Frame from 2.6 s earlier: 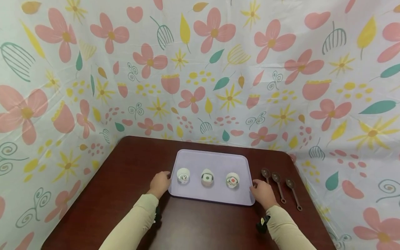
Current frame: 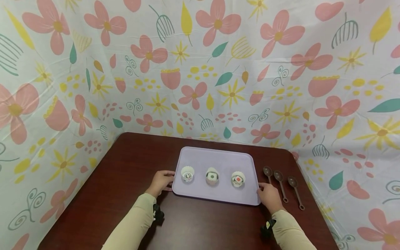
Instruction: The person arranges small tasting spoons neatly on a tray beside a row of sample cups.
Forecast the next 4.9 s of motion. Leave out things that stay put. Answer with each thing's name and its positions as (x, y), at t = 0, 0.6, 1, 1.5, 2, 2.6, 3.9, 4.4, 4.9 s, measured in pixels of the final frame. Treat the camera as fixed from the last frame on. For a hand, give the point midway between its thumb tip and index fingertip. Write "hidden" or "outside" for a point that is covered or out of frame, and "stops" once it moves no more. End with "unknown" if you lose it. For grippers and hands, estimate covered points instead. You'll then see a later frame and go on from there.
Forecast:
left hand: (181, 176) (183, 178) (187, 189) (189, 195) (189, 194) (181, 175) (172, 167) (173, 167) (181, 176)
right hand: (266, 188) (266, 188) (266, 187) (265, 187) (266, 188) (266, 187) (278, 180) (279, 184) (278, 184)

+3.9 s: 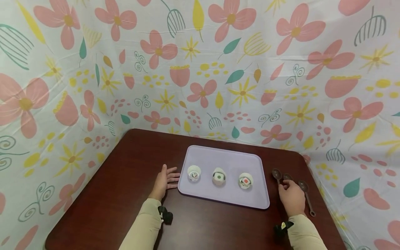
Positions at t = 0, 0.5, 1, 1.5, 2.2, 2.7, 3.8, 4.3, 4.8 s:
brown tasting spoon: (279, 183) (279, 183) (279, 183) (279, 183) (279, 179) (272, 174) (244, 165) (230, 165) (220, 165)
left hand: (179, 166) (179, 166) (187, 175) stops
right hand: (289, 184) (289, 188) (287, 188) (287, 188) (286, 184) (279, 178) (251, 169) (236, 168) (227, 169)

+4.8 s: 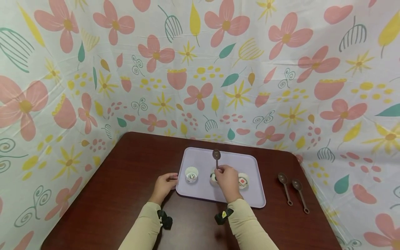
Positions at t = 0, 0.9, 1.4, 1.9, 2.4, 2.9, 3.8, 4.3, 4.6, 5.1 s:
brown tasting spoon: (217, 165) (207, 171) (204, 174) (203, 176) stops
right hand: (224, 169) (214, 175) (210, 179) (209, 181) stops

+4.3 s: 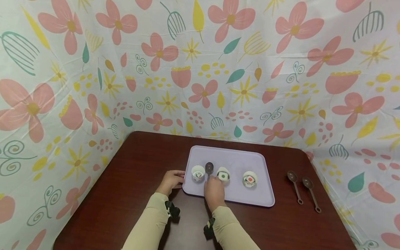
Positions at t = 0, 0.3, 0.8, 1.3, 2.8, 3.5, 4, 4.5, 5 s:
right hand: (214, 182) (214, 182) (214, 182) (219, 175) (274, 180) (296, 188) (304, 192) stops

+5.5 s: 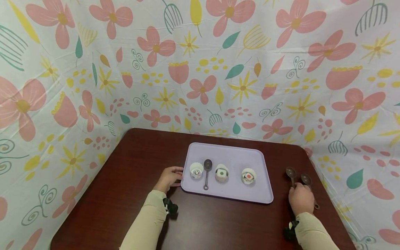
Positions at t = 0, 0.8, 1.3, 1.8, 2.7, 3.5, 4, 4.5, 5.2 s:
brown tasting spoon: (293, 183) (286, 176) (279, 172) (272, 170) (260, 167) (246, 166) (240, 168) (236, 171) (234, 175)
right hand: (301, 187) (293, 180) (287, 177) (279, 174) (267, 171) (252, 170) (246, 172) (243, 176) (240, 180)

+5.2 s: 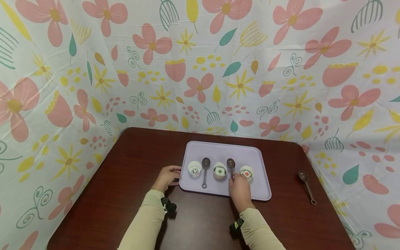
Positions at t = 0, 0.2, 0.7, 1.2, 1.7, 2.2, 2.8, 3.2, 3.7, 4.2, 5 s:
right hand: (239, 178) (238, 179) (238, 180) (239, 181) (239, 181) (239, 181) (239, 180) (238, 180) (239, 180) (239, 180) (248, 176)

